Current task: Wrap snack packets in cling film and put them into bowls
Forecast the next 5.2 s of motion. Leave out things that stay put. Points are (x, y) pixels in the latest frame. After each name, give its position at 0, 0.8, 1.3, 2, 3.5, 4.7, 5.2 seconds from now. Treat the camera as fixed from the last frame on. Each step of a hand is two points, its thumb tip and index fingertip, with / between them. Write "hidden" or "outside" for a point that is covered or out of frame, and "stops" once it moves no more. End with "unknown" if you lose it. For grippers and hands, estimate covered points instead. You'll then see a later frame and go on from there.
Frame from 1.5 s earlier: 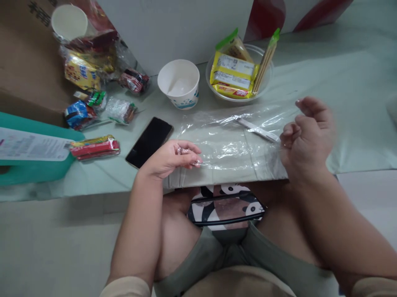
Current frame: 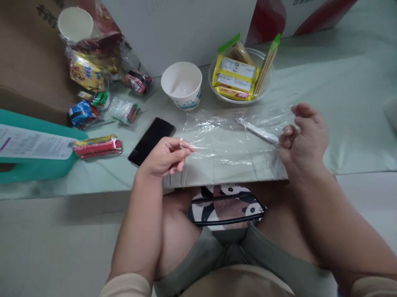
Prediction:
clear cling film sheet: (236, 140) (233, 137) (234, 137) (236, 140) (230, 140) (230, 135) (232, 132)
left hand: (195, 156)/(193, 154) (200, 146)/(190, 146) (198, 147)/(192, 142) (195, 162)/(192, 155) (190, 155)/(184, 153) (207, 140)/(186, 126) (201, 142)/(186, 123)
right hand: (292, 125)/(299, 108) (289, 125)/(295, 108) (289, 124)/(295, 110) (294, 123)/(298, 109) (284, 124)/(289, 110) stops

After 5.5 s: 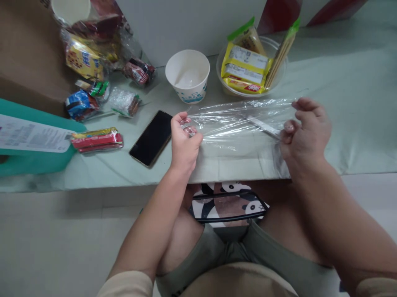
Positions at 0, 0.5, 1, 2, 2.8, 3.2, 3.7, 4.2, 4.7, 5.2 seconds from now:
clear cling film sheet: (241, 125) (234, 140) (240, 157) (246, 155) (243, 152) (239, 148) (228, 143) (206, 148) (209, 179) (216, 144)
left hand: (204, 133)/(187, 116) (208, 151)/(202, 114) (209, 147)/(202, 125) (210, 131)/(211, 135) (210, 123)/(207, 132) (202, 135)/(206, 140) (191, 123)/(187, 126) (164, 119)/(164, 137) unknown
right hand: (293, 120)/(299, 103) (258, 130)/(267, 107) (214, 141)/(216, 135) (221, 135)/(222, 143) (227, 130)/(227, 138) (232, 126)/(235, 136) (248, 116)/(252, 98) (225, 142)/(227, 112) (211, 137)/(204, 145) (269, 101)/(258, 114)

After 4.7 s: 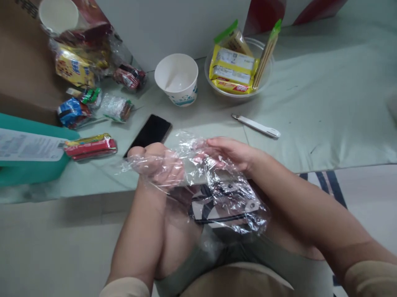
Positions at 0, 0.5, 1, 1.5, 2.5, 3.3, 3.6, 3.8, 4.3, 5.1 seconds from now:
clear cling film sheet: (202, 181) (207, 146) (209, 152) (210, 144) (215, 141) (228, 138) (226, 137) (225, 135) (217, 135) (208, 126)
right hand: (201, 139)/(196, 148) (256, 102)/(248, 115) (241, 112)/(237, 118) (253, 108)/(252, 112) (258, 117)/(260, 125) (262, 117)/(274, 118) (263, 114)/(275, 114) (282, 102)/(274, 106) (272, 122)/(280, 100) (218, 135)/(225, 135)

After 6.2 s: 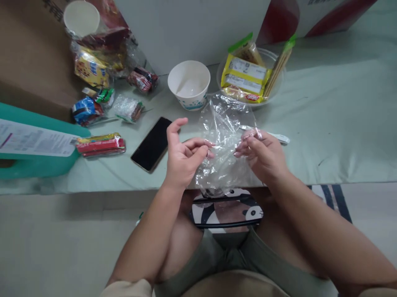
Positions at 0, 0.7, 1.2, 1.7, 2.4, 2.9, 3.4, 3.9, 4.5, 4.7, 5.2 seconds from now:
clear cling film sheet: (223, 142) (219, 150) (217, 153) (218, 153) (223, 150) (219, 140) (219, 152) (228, 151) (221, 146) (224, 146) (220, 147)
left hand: (208, 144)/(188, 123) (198, 140)/(200, 139) (205, 137)/(198, 143) (206, 136)/(201, 143) (208, 135)/(200, 131) (209, 153)/(206, 133) (198, 146)/(199, 146) (222, 153)/(208, 124) (219, 149)/(212, 143) (215, 150)/(208, 141) (210, 152)/(205, 142)
right hand: (240, 136)/(243, 136) (240, 137)/(241, 129) (238, 140)/(237, 136) (237, 142)/(237, 139) (246, 135)/(245, 134) (241, 150)/(236, 142) (240, 144)/(239, 147) (248, 124)/(247, 129) (226, 153)/(226, 150) (237, 147)/(234, 140) (227, 150)/(232, 138)

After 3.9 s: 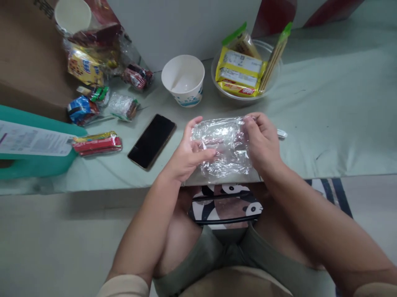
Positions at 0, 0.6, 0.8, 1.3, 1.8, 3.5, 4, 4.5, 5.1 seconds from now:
clear cling film sheet: (223, 147) (216, 142) (218, 142) (215, 143) (221, 138) hidden hidden hidden hidden
small green snack packet in cling film: (123, 106) (123, 106) (123, 106) (123, 106) (123, 106) (123, 106) (123, 106) (123, 106) (126, 89)
left hand: (216, 149)/(203, 121) (213, 145)/(207, 140) (209, 146)/(203, 138) (205, 149)/(200, 139) (218, 147)/(213, 131) (148, 120)/(140, 130) (150, 117)/(142, 129) (145, 117)/(142, 132) (166, 123)/(161, 138)
right hand: (243, 119)/(243, 124) (221, 149)/(222, 146) (231, 142)/(229, 135) (222, 146)/(227, 134) (223, 140)/(223, 140) (184, 88)/(184, 83) unknown

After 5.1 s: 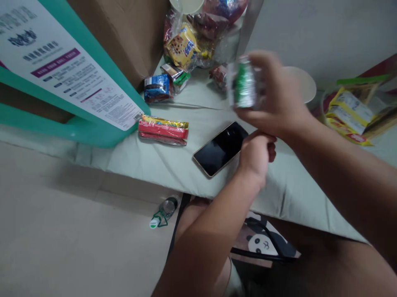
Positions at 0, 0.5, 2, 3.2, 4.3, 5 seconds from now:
small green snack packet in cling film: (244, 84) (345, 157) (304, 131) (311, 170) (312, 163) (314, 156)
white utility knife: hidden hidden (346, 167) (369, 170) stops
left hand: (282, 136)/(274, 150) (355, 187)/(329, 161) (333, 136)/(292, 119) (318, 187)/(326, 159) (331, 137)/(308, 147) (285, 148)/(282, 122)

